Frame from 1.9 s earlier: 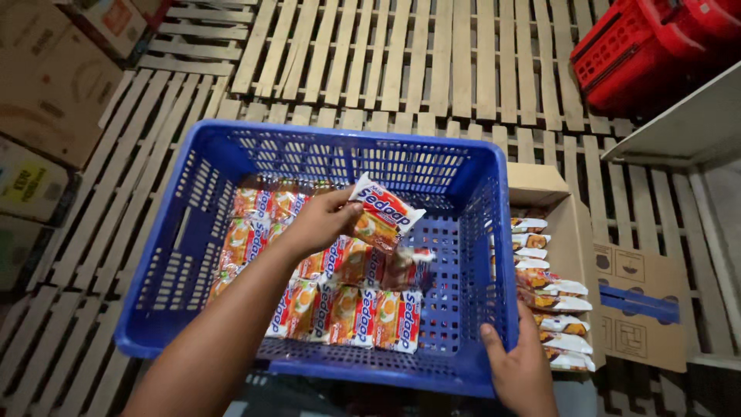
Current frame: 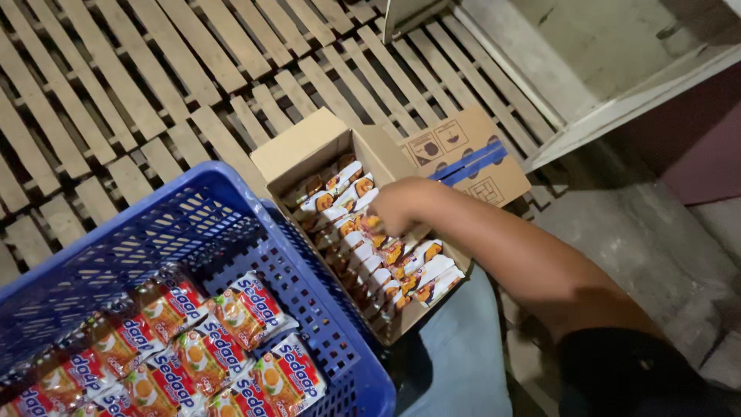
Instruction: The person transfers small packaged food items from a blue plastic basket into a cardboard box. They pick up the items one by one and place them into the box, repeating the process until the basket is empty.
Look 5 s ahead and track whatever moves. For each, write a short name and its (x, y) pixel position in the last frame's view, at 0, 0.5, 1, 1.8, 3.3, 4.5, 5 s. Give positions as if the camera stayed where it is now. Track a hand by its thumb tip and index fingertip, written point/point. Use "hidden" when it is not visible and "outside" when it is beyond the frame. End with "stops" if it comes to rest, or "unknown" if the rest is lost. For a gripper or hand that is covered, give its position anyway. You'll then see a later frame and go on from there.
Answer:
blue plastic basket: hidden hidden (160, 356) outside outside hidden hidden
Sedaap noodle packet: (382, 232) (391, 232) (386, 253) hidden hidden hidden hidden
Sedaap noodle packet: (251, 310) (251, 310) (251, 310) (251, 310) (226, 382) (369, 209) (371, 221)
right hand: (393, 236)/(373, 227) (391, 235)/(372, 222) (402, 291)/(377, 242) (350, 371)/(361, 297) (325, 389)/(314, 349) (376, 210)/(359, 203) (364, 230)/(368, 219)

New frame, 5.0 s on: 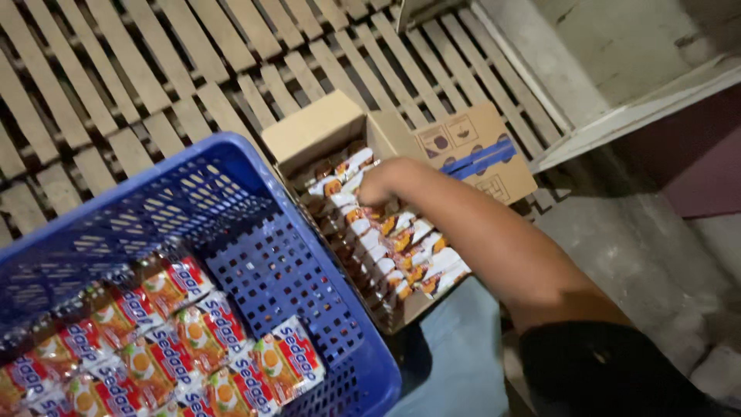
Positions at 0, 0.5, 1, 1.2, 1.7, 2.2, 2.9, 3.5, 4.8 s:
blue plastic basket: hidden hidden (123, 385) outside outside (52, 409) outside outside hidden
Sedaap noodle packet: (287, 360) (287, 360) (287, 360) (287, 360) (287, 360) (289, 361) (234, 385) (228, 387) (373, 179)
right hand: (372, 218)/(376, 208) (350, 200)/(356, 166) (346, 345)/(354, 281) (344, 346)/(354, 284) (358, 352)/(372, 284) (346, 348)/(370, 281) (344, 356)/(354, 286) (318, 389)/(285, 396) (391, 184)/(359, 173)

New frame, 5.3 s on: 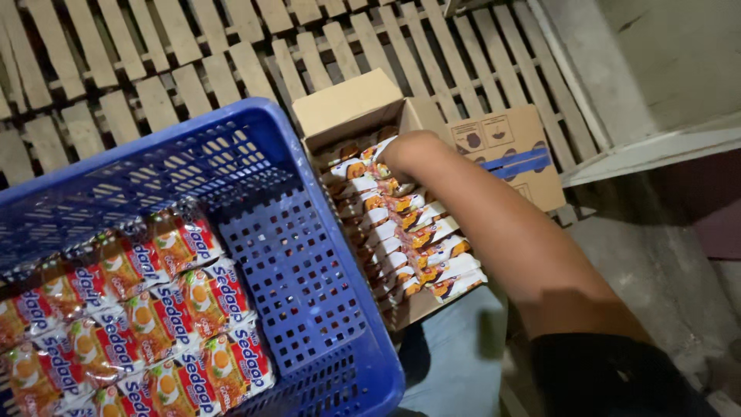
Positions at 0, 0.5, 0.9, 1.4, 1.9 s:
blue plastic basket: hidden (171, 297) (76, 387) (128, 364) (127, 340)
right hand: (408, 184)/(384, 173) (428, 209)/(391, 160) (365, 332)/(378, 257) (365, 326)/(384, 258) (369, 319)/(411, 248)

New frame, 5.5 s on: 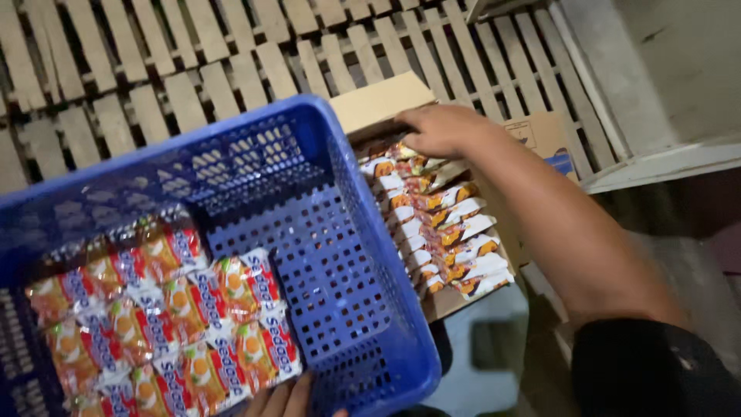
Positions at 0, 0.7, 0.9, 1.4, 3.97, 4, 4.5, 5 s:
blue plastic basket: (214, 272) (183, 326) (209, 314) (233, 291) hidden hidden hidden (209, 255)
Sedaap noodle packet: (245, 286) (245, 286) (245, 286) (244, 285) (415, 118) stops
left hand: (344, 406)/(311, 376) (228, 407)/(225, 368) (160, 327)/(176, 305) (232, 270)/(238, 247) unknown
right hand: (410, 145)/(396, 123) (390, 338)/(422, 261) (419, 334)/(439, 261) (433, 311)/(458, 256) (393, 167)/(403, 123) (393, 170)/(404, 123) (433, 232)/(445, 178) (424, 231)/(435, 184)

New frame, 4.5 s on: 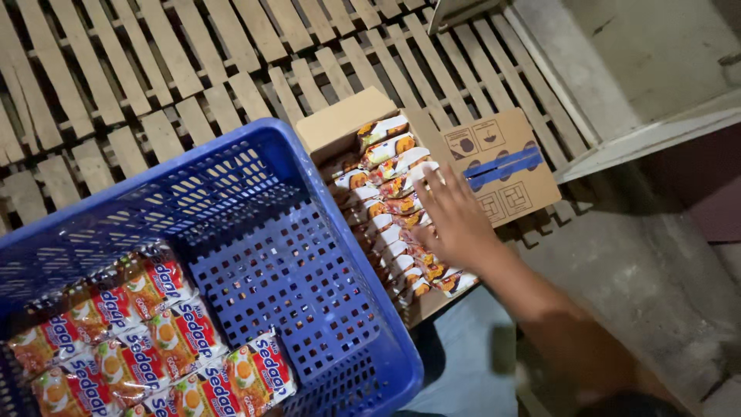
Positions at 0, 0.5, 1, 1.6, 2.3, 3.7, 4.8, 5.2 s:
blue plastic basket: hidden (194, 288) (179, 310) (129, 381) (168, 352) (161, 349) (198, 296) (202, 284)
Sedaap noodle packet: (259, 372) (259, 372) (259, 372) (259, 372) (259, 372) (202, 381) (484, 258) (410, 296)
right hand: (409, 242)/(415, 189) (401, 242)/(408, 196) (360, 186)/(363, 141) (363, 324)/(376, 248) (352, 342)/(377, 257) (355, 341)/(373, 269) (509, 280)/(504, 249) (430, 305)/(405, 305)

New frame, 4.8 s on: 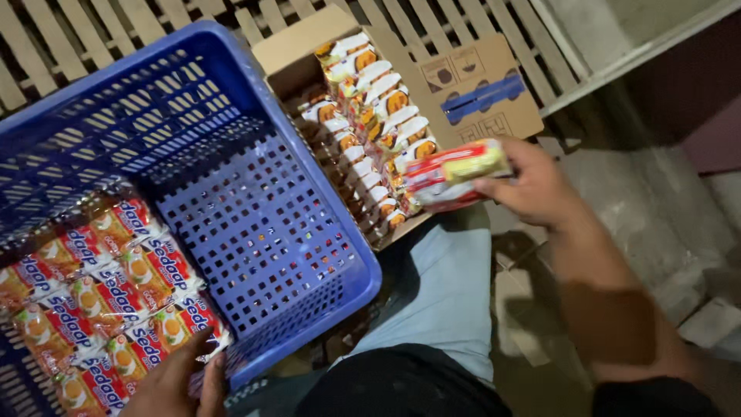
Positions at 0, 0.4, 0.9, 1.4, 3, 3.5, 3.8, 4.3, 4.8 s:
blue plastic basket: (162, 220) (169, 214) (172, 214) (166, 216) hidden hidden hidden (179, 257) (62, 316)
Sedaap noodle packet: (455, 175) (386, 224) (379, 226) (387, 226) hidden hidden hidden hidden hidden
Sedaap noodle packet: (120, 226) (120, 226) (120, 226) (120, 226) (120, 226) (133, 215) (133, 212) (21, 241) (126, 288)
left hand: (226, 358)/(213, 332) (214, 364)/(209, 341) (216, 360)/(211, 343) (220, 361)/(213, 339) (115, 228)/(113, 210) (127, 221)/(123, 216) (132, 225)/(112, 203) (11, 247)/(25, 230) (98, 302)/(117, 267)
right hand: (476, 190)/(472, 161) (404, 229)/(379, 231) (400, 262)/(390, 242) (410, 248)/(385, 234) unknown

